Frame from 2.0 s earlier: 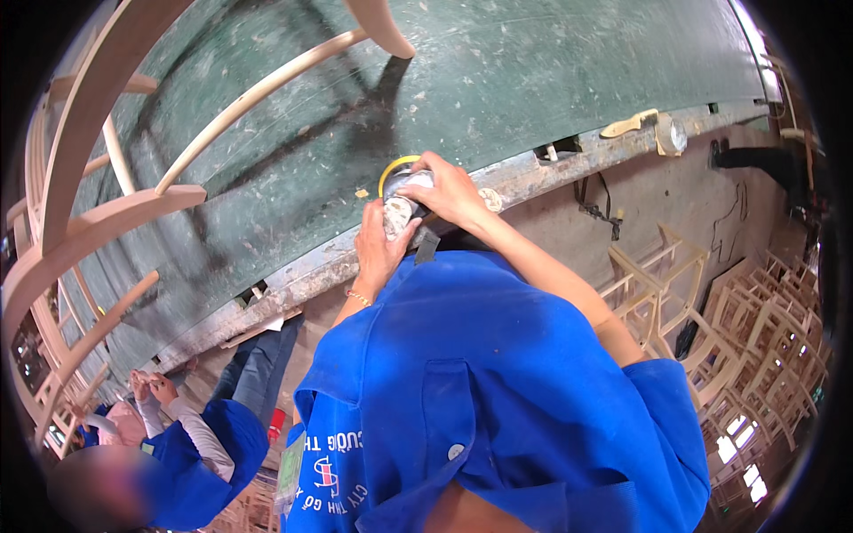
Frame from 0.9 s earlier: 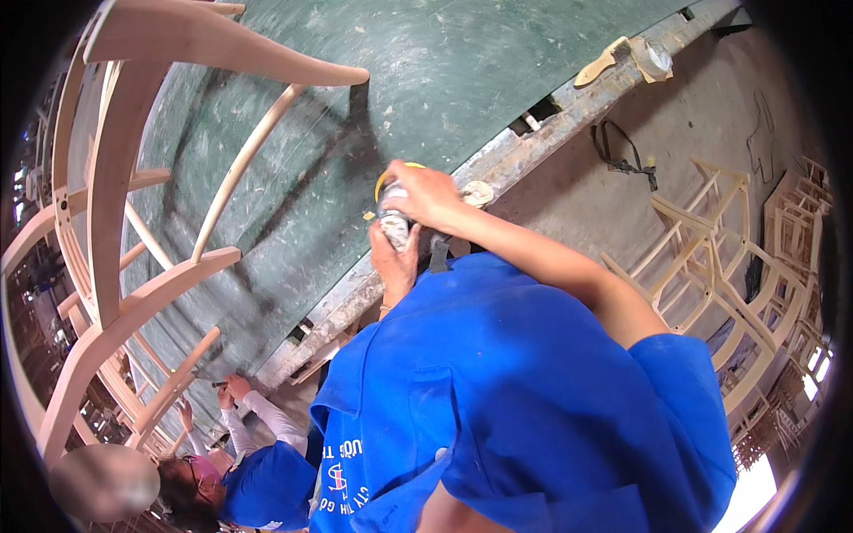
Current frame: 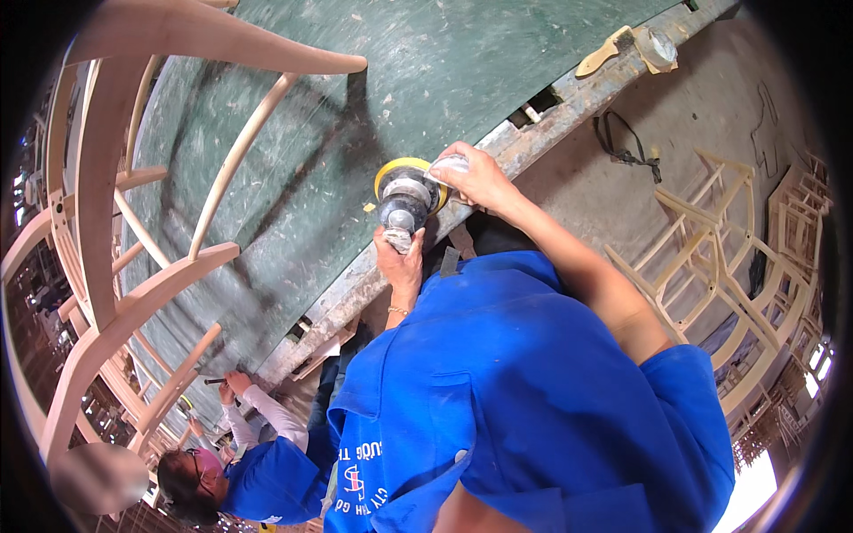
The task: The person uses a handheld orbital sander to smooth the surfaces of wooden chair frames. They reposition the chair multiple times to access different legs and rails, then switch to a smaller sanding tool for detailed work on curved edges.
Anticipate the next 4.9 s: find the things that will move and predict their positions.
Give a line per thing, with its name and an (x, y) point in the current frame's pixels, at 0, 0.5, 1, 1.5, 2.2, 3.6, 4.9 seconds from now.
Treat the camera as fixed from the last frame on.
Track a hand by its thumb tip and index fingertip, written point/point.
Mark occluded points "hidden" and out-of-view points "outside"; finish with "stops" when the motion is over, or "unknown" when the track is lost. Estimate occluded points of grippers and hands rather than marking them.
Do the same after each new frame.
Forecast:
folded white sandpaper piece: (449, 167) (415, 205) (427, 204) (422, 197) (421, 203) (418, 180) (416, 220)
left hand: (420, 228)/(383, 221) (426, 227)/(390, 215) (430, 227)/(394, 216) (438, 228)/(403, 224) (440, 231)/(405, 221) (428, 234)/(391, 227) (419, 233)/(383, 224)
right hand: (432, 173)/(441, 163) (407, 212)/(406, 182) (412, 216)/(411, 186) (412, 216)/(415, 189) (421, 219)/(408, 186) (409, 187)/(411, 182) (419, 234)/(398, 220)

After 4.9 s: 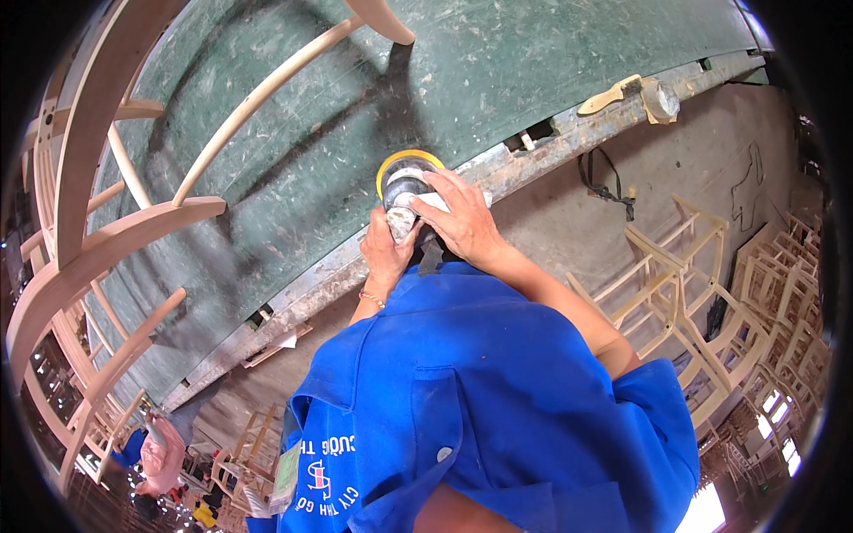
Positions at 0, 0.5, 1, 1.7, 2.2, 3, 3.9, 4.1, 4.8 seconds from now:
orbital sander with yellow pad: (405, 191) (402, 191) (405, 190) (378, 213) (326, 257) (324, 239) stops
folded white sandpaper piece: (429, 203) (421, 198) (405, 200) (488, 122) (421, 175) hidden (327, 238) (320, 237) (312, 243)
left hand: (419, 222)/(387, 206) (419, 222)/(384, 205) (413, 225)/(383, 206) (391, 253)/(351, 243) (364, 290)/(320, 300) (331, 256)/(306, 243) (317, 252)/(299, 250) stops
right hand: (429, 217)/(412, 199) (425, 214)/(405, 197) (423, 225)/(405, 214) (493, 125)/(478, 112) (419, 167)/(408, 158) (344, 251)/(304, 213) (328, 242)/(309, 232) (324, 242)/(309, 236) (322, 246)/(305, 240)

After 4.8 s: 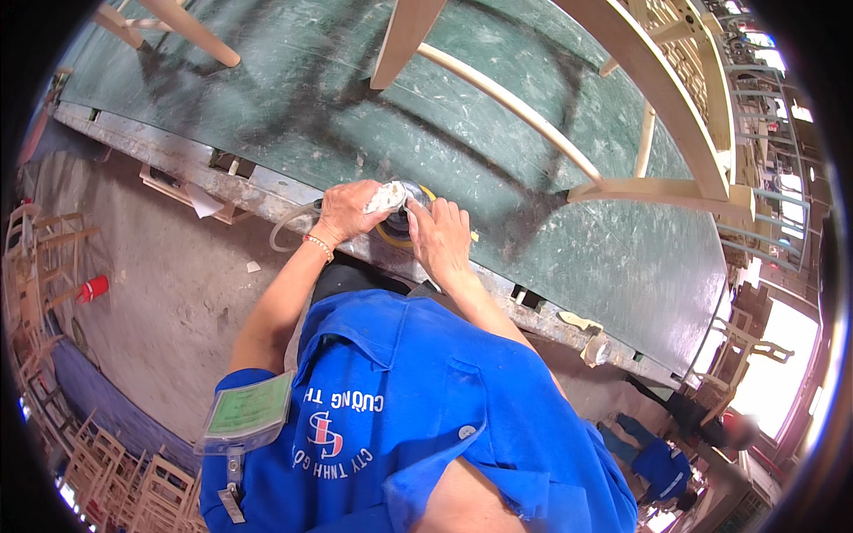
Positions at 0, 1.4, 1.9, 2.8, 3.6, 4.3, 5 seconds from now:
orbital sander with yellow pad: (400, 211) (402, 203) (397, 201) (403, 204) (409, 204) (410, 205) (421, 210)
folded white sandpaper piece: (411, 207) (408, 211) hidden hidden (416, 213) (415, 215) (492, 248)
left hand: (391, 207)/(379, 190) (385, 206)/(377, 186) (385, 209)/(378, 186) (387, 212)/(381, 188) (390, 212)/(381, 188) (392, 217)/(384, 189) (396, 233)/(389, 199)
right hand: (412, 217)/(411, 199) (396, 224)/(402, 205) (403, 214)/(407, 193) (407, 222)/(414, 204) (402, 223)/(411, 203) (400, 231)/(402, 215) (491, 253)/(489, 242)

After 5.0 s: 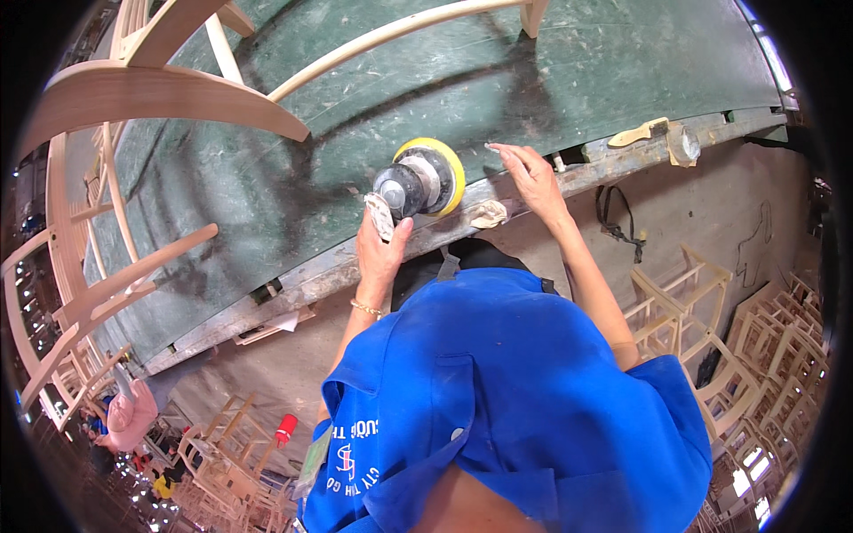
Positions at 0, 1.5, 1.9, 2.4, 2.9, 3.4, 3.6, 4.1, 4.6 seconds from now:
orbital sander with yellow pad: (414, 184) (409, 196) (403, 168) (388, 176) (396, 188) stops
folded white sandpaper piece: (498, 151) (510, 176) stops
left hand: (413, 220)/(387, 200) (423, 235)/(390, 215) (450, 231)/(407, 209) (377, 216)/(373, 198) (394, 206)/(379, 184) (385, 204)/(377, 189) (385, 202)/(378, 187) (378, 207)/(379, 196) (358, 206)/(360, 198)
right hand: (504, 155)/(495, 146) (440, 225)/(459, 163) (399, 208)/(437, 142) (394, 210)/(408, 143) (399, 215)/(408, 159) (394, 217)/(403, 163) unknown

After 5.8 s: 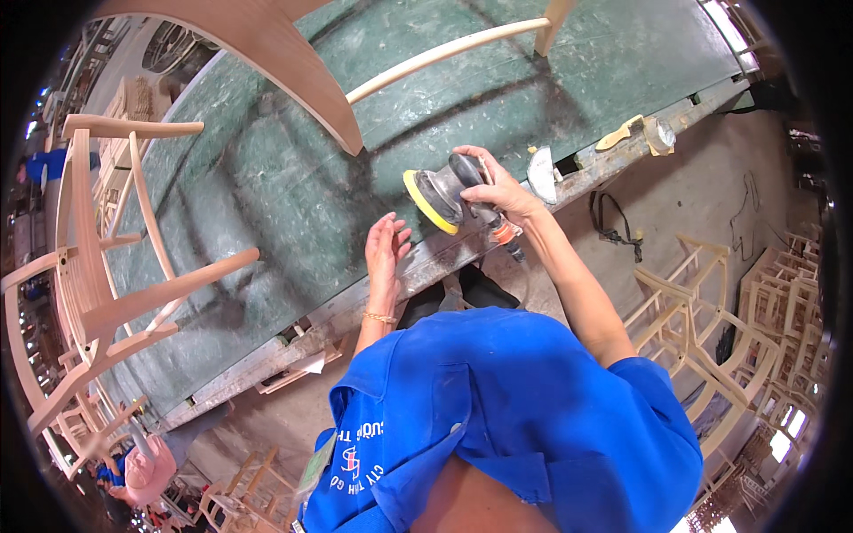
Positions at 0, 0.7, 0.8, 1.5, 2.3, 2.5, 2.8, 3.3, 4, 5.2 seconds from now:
orbital sander with yellow pad: (449, 191) (395, 194) (385, 211) (383, 193) (403, 196) (404, 196) (407, 198) (407, 198) (413, 196) outside
wooden chair frame: (273, 20) (273, 20) (273, 20) outside hidden hidden hidden hidden hidden hidden
left hand: (389, 221)/(395, 214) (317, 205)/(328, 197) (299, 195)/(309, 185) (324, 55)/(294, 46) (143, 1)/(182, 2) (140, 5)/(172, 8) (143, 15)/(170, 18) (105, 99)/(128, 97) unknown
right hand: (463, 196)/(456, 152) (405, 200)/(406, 151) (388, 222)/(376, 173) (379, 213)/(368, 163) (406, 222)/(395, 176) (406, 222)/(393, 177) (473, 74)/(512, 36) (514, 129)/(516, 118) (391, 224)/(396, 177) outside

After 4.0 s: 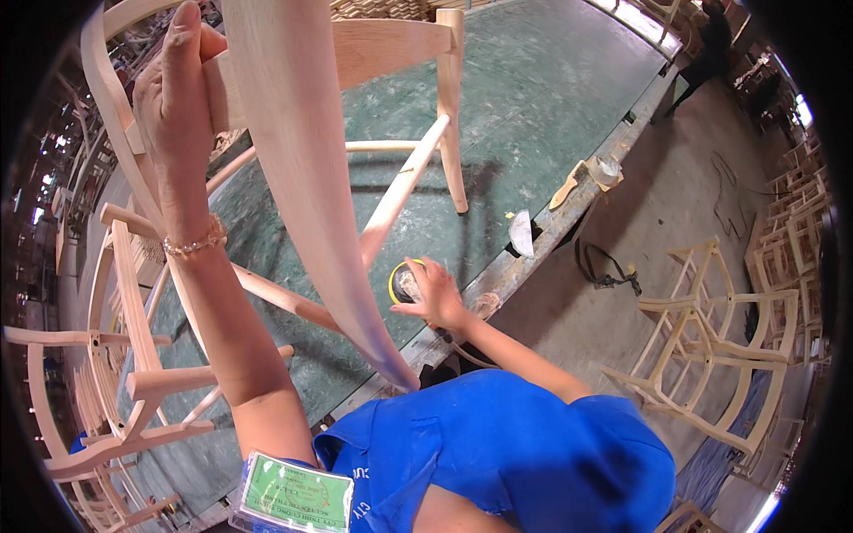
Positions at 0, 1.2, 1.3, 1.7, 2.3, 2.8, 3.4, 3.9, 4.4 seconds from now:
orbital sander with yellow pad: (411, 284) (463, 77) (469, 78) (449, 76) (465, 138) (470, 137) (476, 76) (491, 98) (475, 154)
wooden chair frame: (327, 73) (355, 76) (359, 75) (350, 50) (346, 37) (358, 29) (360, 22) (360, 17) (363, 9)
left hand: (162, 37)/(183, 29) outside/(266, 23) outside/(270, 18) outside outside (204, 1)/outside outside outside outside
right hand: (398, 309)/(394, 271) (455, 89)/(421, 89) (464, 92)/(430, 91) (454, 87)/(418, 85) (467, 153)/(445, 148) (470, 155)/(445, 151) (479, 94)/(449, 87) (494, 118)/(469, 108) (479, 170)/(459, 152)

